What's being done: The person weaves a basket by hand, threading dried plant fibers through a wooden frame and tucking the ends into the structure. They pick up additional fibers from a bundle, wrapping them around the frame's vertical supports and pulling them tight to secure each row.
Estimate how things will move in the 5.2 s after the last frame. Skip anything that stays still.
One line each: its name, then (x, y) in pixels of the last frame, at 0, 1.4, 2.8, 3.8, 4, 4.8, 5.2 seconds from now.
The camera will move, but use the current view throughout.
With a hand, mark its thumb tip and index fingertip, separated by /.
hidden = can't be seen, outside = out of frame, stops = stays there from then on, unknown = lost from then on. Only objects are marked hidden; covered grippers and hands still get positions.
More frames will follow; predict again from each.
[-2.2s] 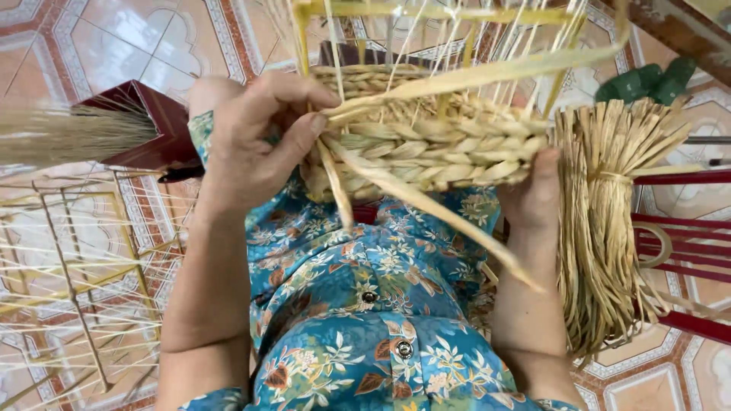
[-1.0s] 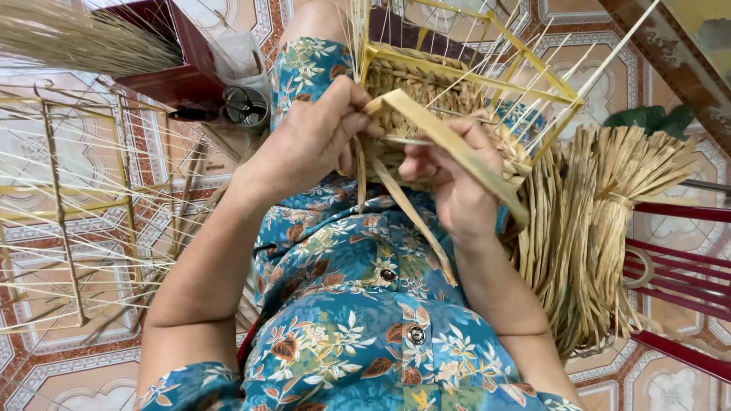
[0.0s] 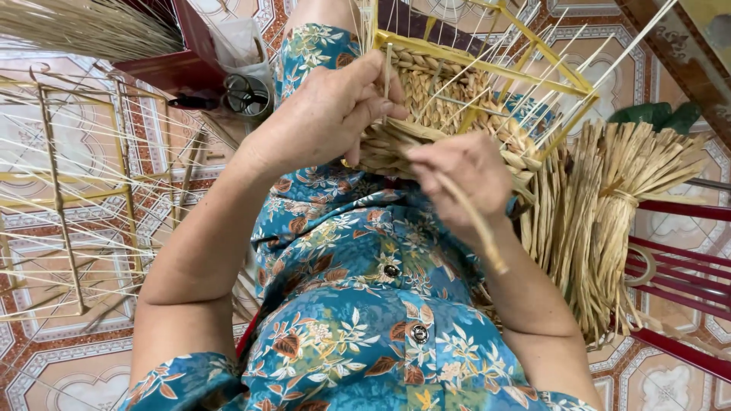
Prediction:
left hand: (391, 106)/(391, 96) (408, 106)/(409, 95) (438, 126)/(435, 120) (451, 176)/(439, 166) (448, 163)/(441, 150) (453, 142)/(444, 136) (434, 137)/(422, 138)
right hand: (412, 165)/(410, 154) (458, 148)/(469, 143) (484, 168)/(502, 142) (474, 149)/(479, 140) (466, 152)/(464, 134) (476, 141)/(476, 126) (473, 139)/(474, 124)

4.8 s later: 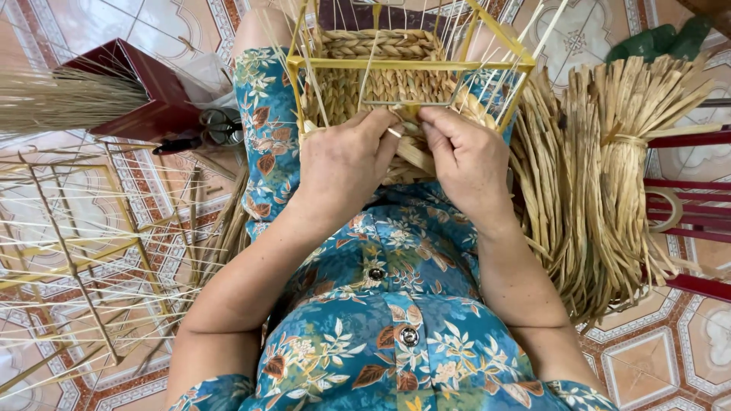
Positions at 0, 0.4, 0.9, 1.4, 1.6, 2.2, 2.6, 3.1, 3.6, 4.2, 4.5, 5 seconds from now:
long dried fiber strand: hidden hidden hidden hidden hidden hidden hidden (632, 183) (550, 170) (583, 158) (618, 178) (573, 172)
left hand: (398, 131)/(388, 127) (385, 128)/(374, 131) (388, 125)/(372, 133) (385, 128)/(386, 127) (387, 135)/(383, 125) (357, 126)/(345, 109) (294, 140)/(301, 140) (268, 141)/(274, 144) (379, 204)/(372, 151) (398, 179)/(398, 165) (374, 152)/(379, 126) (395, 114)/(388, 121)
right hand: (426, 124)/(423, 108) (422, 123)/(421, 107) (421, 127)/(418, 111) (423, 124)/(427, 116) (441, 132)/(444, 126) (475, 145)/(475, 142) (547, 175)/(552, 174) (656, 162)/(655, 159) (605, 181)/(604, 173) (417, 196)/(425, 159) (480, 157)/(489, 151) (430, 131)/(436, 117)

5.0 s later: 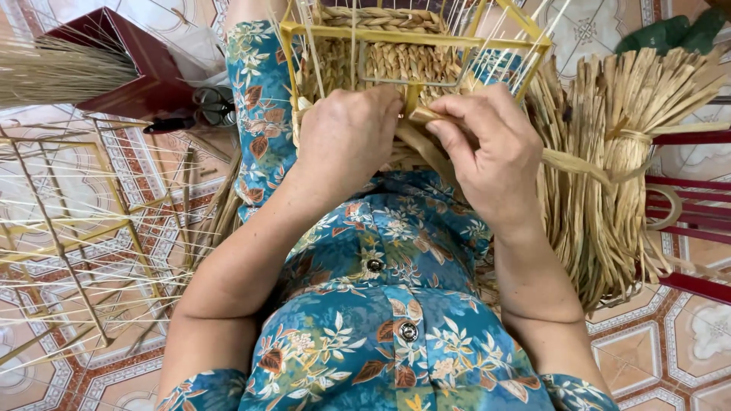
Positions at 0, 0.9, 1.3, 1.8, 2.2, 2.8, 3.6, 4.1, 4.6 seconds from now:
woven basket with yellow frame: (405, 80) (394, 79) (390, 78) (395, 74) (390, 74) (396, 73) (390, 83) (393, 85) (386, 87)
long dried fiber strand: (577, 166) (551, 160) (562, 182) (566, 205) (563, 175) (563, 219) (485, 198) (587, 232) (613, 114)
left hand: (395, 102)/(388, 110) (391, 90)/(385, 103) (390, 105)/(393, 100) (399, 129)/(402, 109) (396, 143)/(419, 110) (411, 121)/(419, 108) (442, 117)/(450, 107) (447, 126)/(445, 109) (437, 135)/(437, 117)
right hand: (430, 120)/(437, 105) (410, 102)/(414, 91) (437, 114)/(430, 93) (459, 124)/(464, 112) (447, 158)/(453, 140) (440, 99)/(451, 95) (497, 141)/(509, 124) (463, 168)/(474, 143) (462, 125)/(463, 105)

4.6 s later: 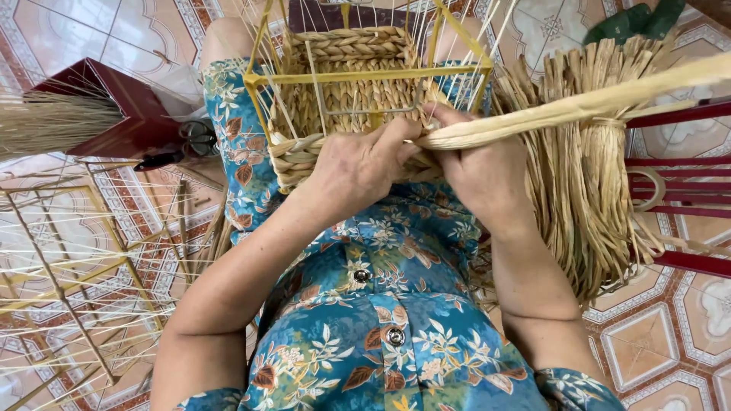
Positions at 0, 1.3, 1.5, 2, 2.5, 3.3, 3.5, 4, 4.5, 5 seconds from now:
long dried fiber strand: (571, 108) (558, 142) (506, 152) (574, 213) (503, 191) (507, 186) (513, 136) (475, 141) (536, 101) (572, 35)
left hand: (412, 144)/(409, 128) (436, 112)/(433, 104) (454, 143)/(449, 127) (437, 140)/(436, 127) (452, 135)/(451, 126) (448, 161)/(470, 96) (466, 152)/(471, 129) (467, 147)/(462, 142) (468, 164)/(460, 149) (465, 146)/(462, 110)
right hand: (435, 133)/(433, 114) (463, 194)/(469, 180) (512, 139)/(511, 131) (478, 120)/(474, 110) (487, 152)/(506, 111) (490, 191)/(500, 161) (520, 134)/(522, 127) (480, 142)/(476, 138) (535, 96)/(540, 87) (473, 112)/(473, 99)

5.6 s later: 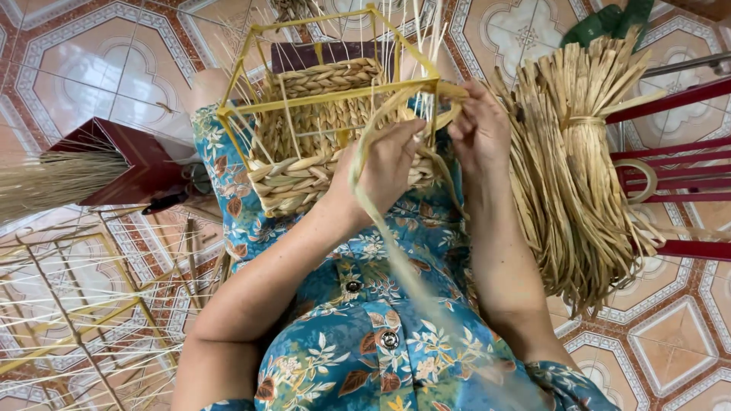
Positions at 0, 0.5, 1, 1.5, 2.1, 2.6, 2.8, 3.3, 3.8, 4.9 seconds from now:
woven basket with yellow frame: (337, 131) (334, 132) (339, 129) (332, 129) (338, 127) (400, 113) (370, 103) (363, 99) (357, 108) (348, 114)
long dried fiber strand: (383, 114) (494, 79) (554, 135) (520, 125) (536, 158) (435, 192) (389, 193) (387, 200) (352, 188) (375, 223)
left hand: (415, 145)/(417, 125) (399, 132)/(412, 119) (350, 141)/(357, 121) (412, 159)/(432, 129) (442, 128)/(444, 113) (242, 126)/(215, 127) (211, 121)/(203, 102) (229, 129)/(219, 118) (225, 135)/(220, 126) (242, 125)/(251, 122)
right hand: (463, 104)/(461, 92) (503, 99)/(494, 96) (591, 124)/(580, 121) (459, 189)/(453, 177) (449, 104)/(451, 88) (524, 99)/(502, 69) (475, 110)/(473, 77) (435, 113)/(442, 89) (238, 127)/(240, 116) (399, 102)/(395, 96)

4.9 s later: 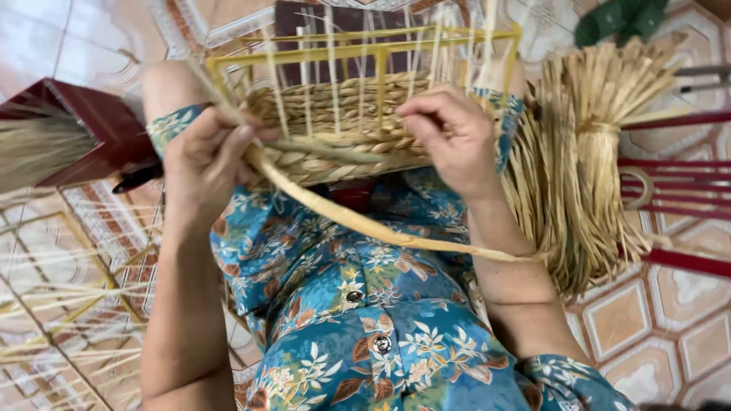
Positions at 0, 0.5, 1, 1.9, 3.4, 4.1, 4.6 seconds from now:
long dried fiber strand: (383, 234) (393, 237) (395, 240) (395, 240) (373, 249) (386, 124) (401, 94)
long dried fiber strand: hidden hidden (579, 83) (378, 169) (390, 181) (343, 186) hidden
left hand: (244, 128)/(254, 125) (235, 133)/(240, 132) (195, 129)/(189, 123) (271, 200)/(257, 169) (228, 179)/(221, 175) (255, 155)/(251, 141) (245, 138)/(248, 132)
right hand: (419, 113)/(415, 106) (561, 123)/(566, 119) (583, 103)/(588, 91) (314, 193)/(301, 178) (246, 158)/(247, 142) (309, 134)/(286, 123) (287, 155)/(276, 145)

